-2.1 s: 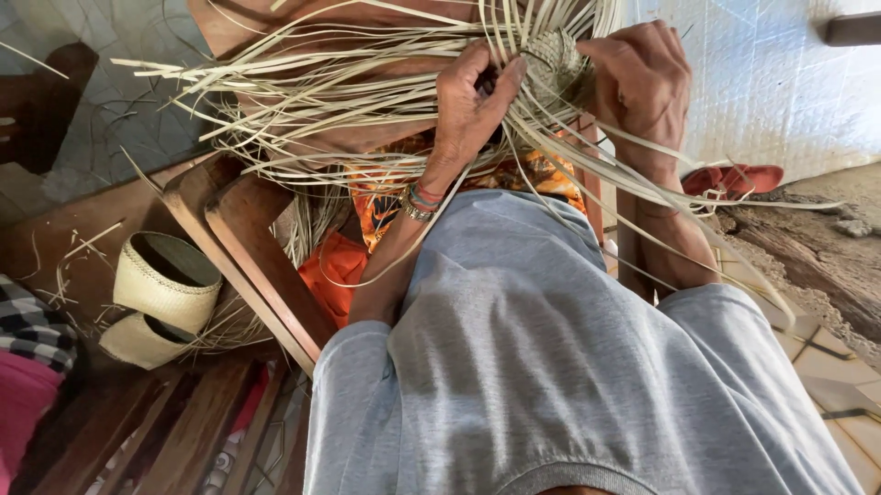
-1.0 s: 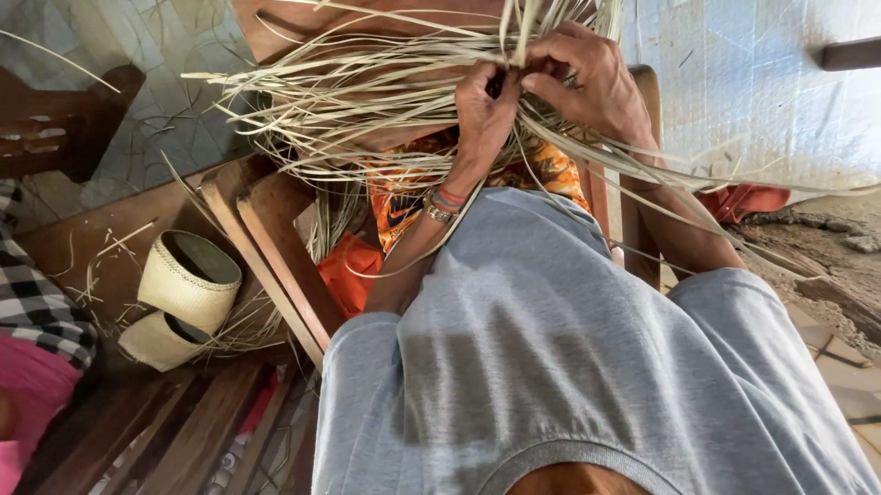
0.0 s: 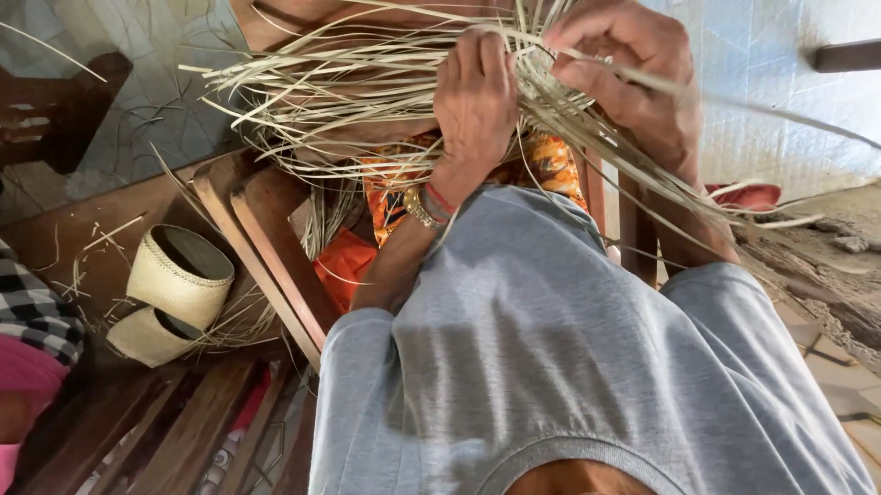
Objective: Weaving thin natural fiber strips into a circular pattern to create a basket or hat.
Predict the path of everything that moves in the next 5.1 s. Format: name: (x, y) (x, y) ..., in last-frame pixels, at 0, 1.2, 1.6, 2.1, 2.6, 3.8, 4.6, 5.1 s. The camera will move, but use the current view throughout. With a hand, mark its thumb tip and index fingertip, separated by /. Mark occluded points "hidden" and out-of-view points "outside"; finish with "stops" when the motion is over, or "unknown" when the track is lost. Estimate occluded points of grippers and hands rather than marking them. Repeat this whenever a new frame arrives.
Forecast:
left hand: (507, 49)/(496, 43) (504, 98)/(512, 95) (510, 95)/(516, 89) (517, 88)/(520, 97) (515, 91)/(521, 79) (515, 84)/(526, 83) (528, 75)/(534, 67) (526, 71)/(530, 81)
right hand: (557, 64)/(551, 48) (514, 69)/(526, 75) (525, 69)/(522, 65) (526, 86)/(537, 90) (521, 66)/(525, 67) (532, 84)/(538, 75) (569, 59)/(574, 69) (558, 69)/(567, 71)

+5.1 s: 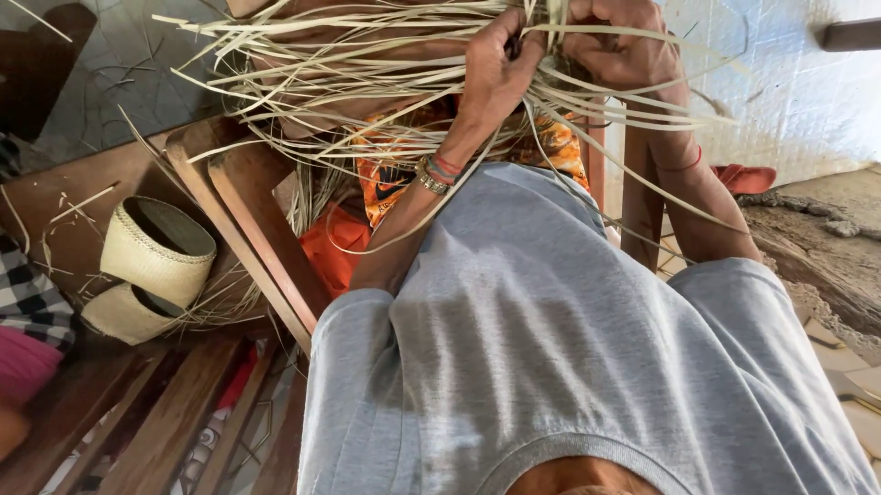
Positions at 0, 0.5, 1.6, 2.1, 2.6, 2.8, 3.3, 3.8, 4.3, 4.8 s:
partly woven basket with long loose fiber strips: (553, 41) (553, 48) (548, 34) (544, 28) (529, 17) (475, 46) (495, 50) (499, 56) (495, 56) (485, 58)
left hand: (537, 33)/(541, 45) (534, 27)/(513, 54) (509, 18)/(490, 42) (502, 17)/(491, 31) (486, 24)/(478, 39) (426, 64)/(420, 74) (311, 167)/(318, 172) (349, 144)/(344, 143) (353, 147)/(351, 120) (329, 157)/(316, 150)
right hand: (572, 33)/(582, 35) (803, 74)/(763, 103) (756, 56)/(783, 81) (615, 151)/(587, 164) (563, 7)/(560, 24) (488, 41)/(497, 42) (497, 38)/(505, 42) (507, 47)/(502, 49) (501, 45)/(495, 47) (492, 45)/(486, 47)

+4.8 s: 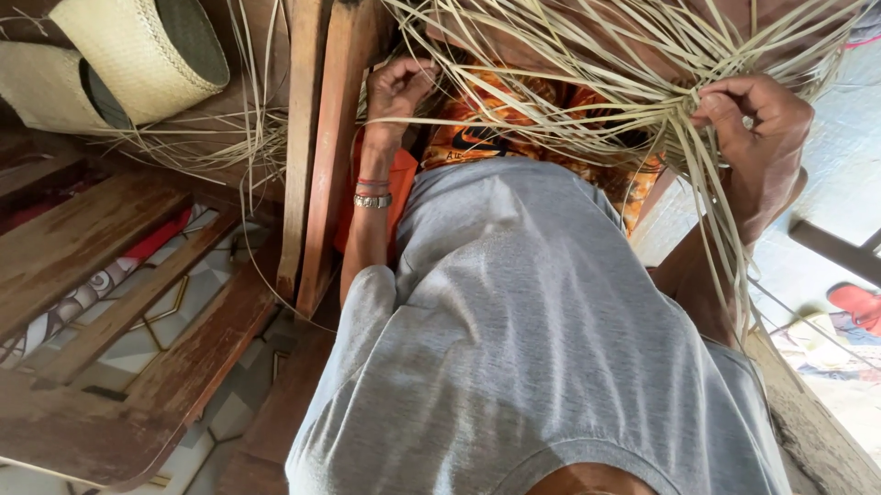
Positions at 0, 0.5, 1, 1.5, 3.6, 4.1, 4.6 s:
partly woven basket with long loose fiber strips: (691, 99) (691, 96) (717, 87) (783, 123) (784, 120) (770, 119) (760, 113)
single thin fiber strip: (429, 71) (437, 83) (586, 89) (718, 67) hidden hidden hidden
left hand: (433, 79)/(431, 64) (431, 86)/(431, 86) (536, 120)/(594, 100) (737, 98)/(742, 111) (792, 133)/(804, 127) (784, 70)/(769, 81) outside
right hand: (711, 93)/(698, 90) (714, 88)/(700, 88) (683, 108)/(672, 103) (844, 137)/(866, 134) (796, 144)/(774, 156) (777, 153)/(757, 157) (782, 155)/(765, 161)

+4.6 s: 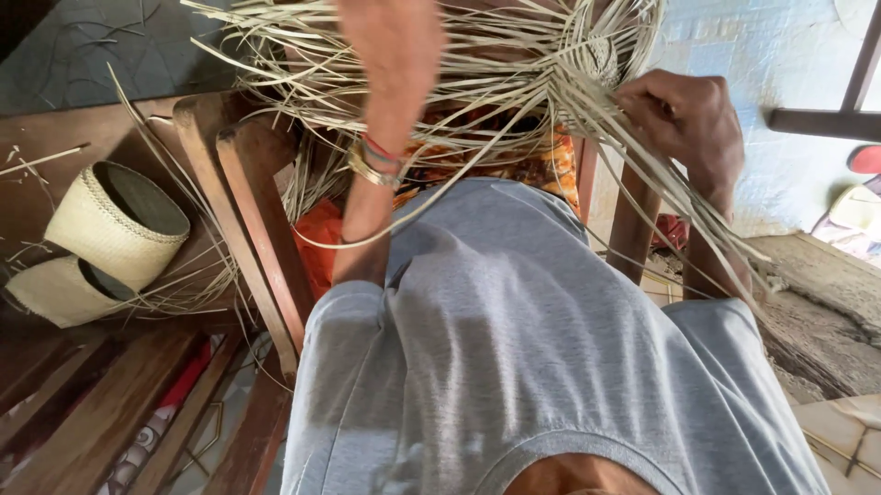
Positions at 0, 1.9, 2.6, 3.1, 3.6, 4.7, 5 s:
left hand: (421, 8)/(449, 10) (536, 85)/(530, 101) (549, 41)/(548, 49) (546, 46)/(539, 55) (542, 51)/(530, 65) (538, 58)/(527, 69) (542, 63)/(530, 76)

